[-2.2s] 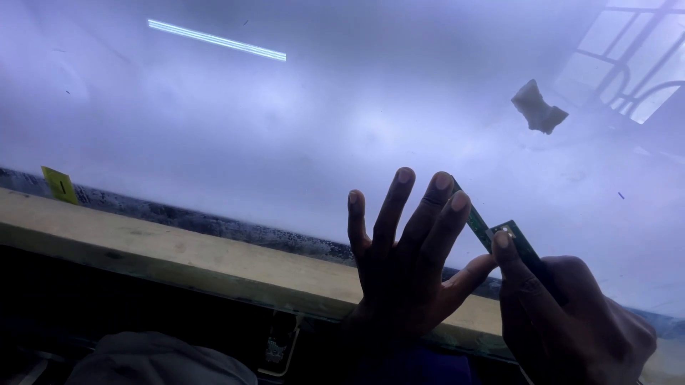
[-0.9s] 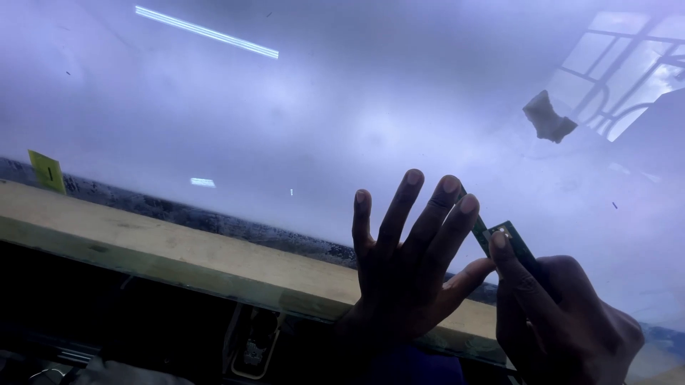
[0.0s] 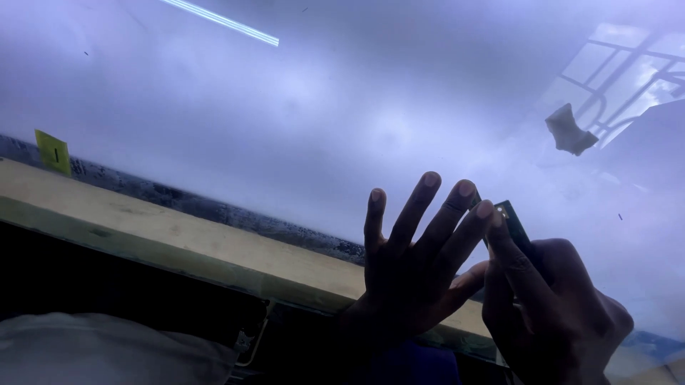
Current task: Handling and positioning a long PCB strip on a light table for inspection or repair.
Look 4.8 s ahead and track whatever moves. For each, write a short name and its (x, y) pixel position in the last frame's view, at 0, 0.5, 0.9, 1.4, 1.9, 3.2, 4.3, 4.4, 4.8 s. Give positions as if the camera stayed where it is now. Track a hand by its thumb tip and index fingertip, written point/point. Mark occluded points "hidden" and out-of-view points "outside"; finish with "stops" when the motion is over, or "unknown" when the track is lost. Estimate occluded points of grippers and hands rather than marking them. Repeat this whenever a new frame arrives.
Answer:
narrow green PCB strip: (476, 203) (477, 204) (477, 205) (517, 284) (514, 272) outside outside outside outside
wider green PCB strip: (521, 237) (521, 238) (521, 243) (572, 311) (546, 314) outside outside outside outside
left hand: (503, 259)/(487, 208) (502, 261)/(485, 211) (503, 262)/(488, 211) (503, 262)/(477, 214) (485, 261)/(485, 238) outside unknown
right hand: (524, 242)/(496, 212) (524, 245)/(495, 214) (517, 246)/(497, 225) (548, 298)/(563, 279) (531, 295)/(548, 298) outside outside outside outside

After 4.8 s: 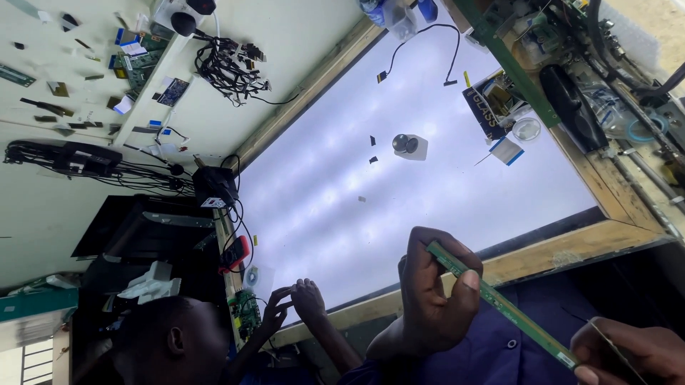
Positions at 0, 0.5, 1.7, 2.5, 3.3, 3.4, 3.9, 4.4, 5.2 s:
narrow green PCB strip: (530, 326) (528, 342) (523, 341) (519, 326) (506, 308) (499, 293) (438, 248) (397, 252) (388, 251)
wider green PCB strip: (621, 355) (624, 368) (623, 371) (620, 354) (583, 320) (562, 301) (462, 240) (422, 236) (416, 235)
left hand: (473, 274)/(463, 254) (428, 251)/(448, 273) (421, 251)/(443, 272) (415, 252)/(435, 270) (426, 254)/(423, 259) (414, 237)/(418, 250) (400, 249)/(383, 235) (390, 253)/(376, 251) (395, 247)/(379, 248)
right hand: (569, 369)/(583, 374) outside outside (572, 366)/(579, 372) (542, 327)/(554, 340) (526, 308)/(537, 319) (457, 248)/(465, 244) (388, 245)/(396, 225) (397, 246)/(390, 245)

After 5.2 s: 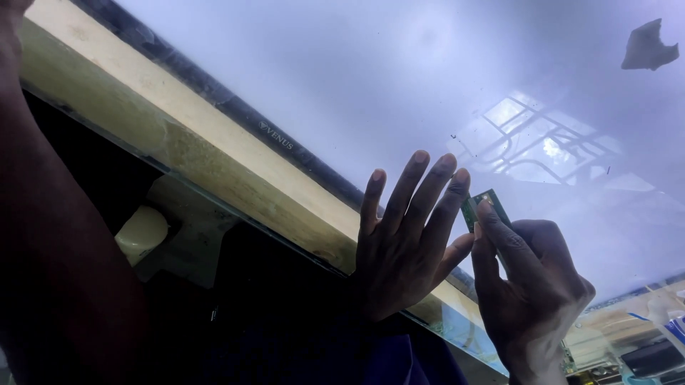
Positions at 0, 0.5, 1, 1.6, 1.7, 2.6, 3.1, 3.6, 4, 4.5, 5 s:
narrow green PCB strip: (469, 214) (470, 213) (477, 212) (484, 210) (483, 202) (513, 220) (526, 225) outside outside outside outside
wider green PCB strip: (500, 214) (497, 219) (493, 219) (489, 220) (488, 212) (495, 251) (492, 254) (523, 219) (554, 275) stops
left hand: (488, 228)/(464, 174) (485, 228)/(465, 175) (484, 232)/(464, 175) (487, 231)/(465, 175) (485, 233)/(465, 175) (498, 230)/(468, 176) (501, 235)/(470, 180) (513, 267)/(492, 206) (476, 270)/(485, 250) outside outside
right hand: (482, 218)/(484, 205) (480, 219)/(482, 207) (483, 220)/(481, 206) (484, 220)/(480, 205) (483, 218)/(479, 204) (504, 239)/(487, 222) (511, 247)/(491, 221) (563, 259)/(586, 232) (492, 312)/(513, 307) outside outside

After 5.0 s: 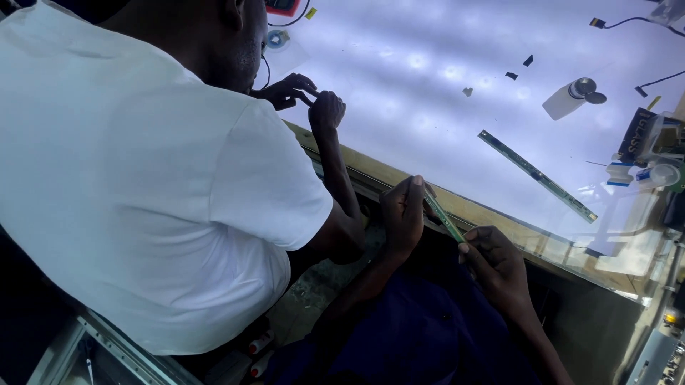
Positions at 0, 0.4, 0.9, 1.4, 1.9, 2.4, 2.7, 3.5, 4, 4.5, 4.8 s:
narrow green PCB strip: (455, 232) (492, 299) (538, 259) outside hidden hidden hidden outside stops
wider green PCB strip: (537, 175) (537, 175) (537, 175) (537, 175) (537, 175) (537, 175) (549, 166) (582, 159) stops
white flip-top bottle: (568, 99) (568, 99) (568, 99) (568, 99) (568, 99) (568, 99) (568, 99) (568, 99) (627, 44) (646, 28) (646, 28)
left hand: (414, 177)/(437, 198) (422, 213)/(432, 231) (416, 202)/(428, 204) (450, 232)/(453, 231) (470, 213)/(469, 213) (462, 216)/(461, 215) (448, 221)/(447, 219) (478, 197)/(473, 197) (475, 189)/(471, 188) (475, 182)/(473, 181) (473, 183)/(471, 183)
right hand: (465, 244)/(464, 239) (465, 267)/(468, 263) (493, 267)/(496, 265) outside outside (599, 156)/(603, 143) (528, 153)/(531, 137) (570, 134)/(581, 127) (616, 47)/(640, 46) (523, 63)/(540, 47) (519, 67)/(524, 66)

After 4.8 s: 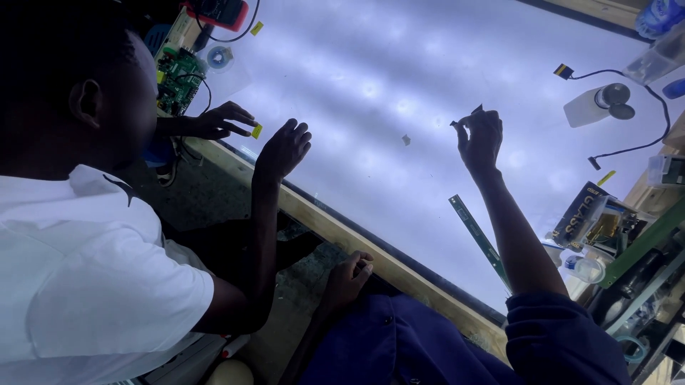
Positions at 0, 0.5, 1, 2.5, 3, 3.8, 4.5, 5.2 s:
wider green PCB strip: (488, 250) (488, 250) (488, 250) (488, 250) (488, 250) (488, 250) (488, 250) (483, 264)
small black tape scrap: (454, 124) (454, 124) (454, 124) (477, 109) hidden hidden hidden hidden
small grey cotton wad: (406, 140) (406, 140) (406, 140) (406, 140) (406, 140) (349, 142) hidden hidden
tiny triangular scrap: hidden (287, 134) (287, 134) (287, 134) (287, 134) (287, 134) (303, 176) hidden
left hand: (369, 266)/(373, 261) (369, 269)/(371, 262) (369, 268)/(371, 260) (315, 259)/(326, 266) (344, 250)/(357, 261) (305, 285)/(312, 277) (264, 278)/(272, 277) (307, 263)/(313, 267)
right hand: (457, 125)/(461, 126) (463, 127)/(466, 127) (472, 124)/(472, 125) (484, 105)/(483, 107) (345, 255)/(345, 253) (344, 141)/(350, 141) (297, 175)/(291, 178) (497, 290)/(506, 285)

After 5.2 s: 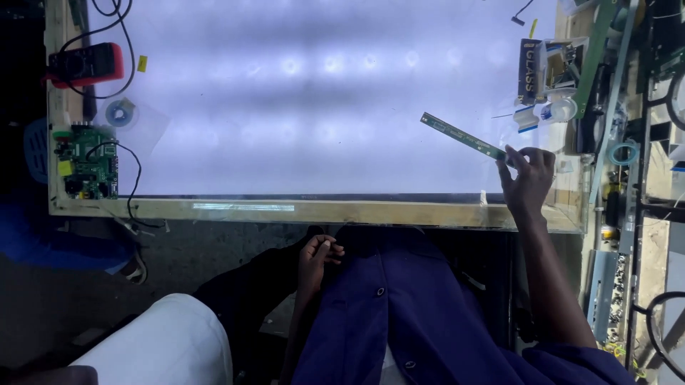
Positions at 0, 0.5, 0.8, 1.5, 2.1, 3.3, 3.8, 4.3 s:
wider green PCB strip: (482, 147) (488, 145) (541, 124) (533, 89) (537, 90) (502, 68) outside (466, 14)
black box labelled GLASS: (530, 71) (530, 71) (530, 71) (539, 67) (541, 68) (549, 63) (549, 63) hidden
clear needle-tip bottle: (560, 110) (560, 110) (560, 110) (579, 97) (576, 99) (568, 99) hidden hidden
left hand: (329, 243)/(337, 243) (329, 260)/(335, 259) (345, 252)/(353, 252) (351, 254)/(360, 254) (347, 255)/(355, 255) (334, 260)/(342, 258) (324, 272)/(332, 268) (324, 276)/(331, 271)
right hand: (505, 161)/(511, 151) (494, 156)/(495, 152) (539, 145)/(540, 140) (533, 110)/(537, 87) (534, 115)/(533, 87) (502, 93)/(501, 61) (468, 7)/outside (465, 13)/(470, 11)

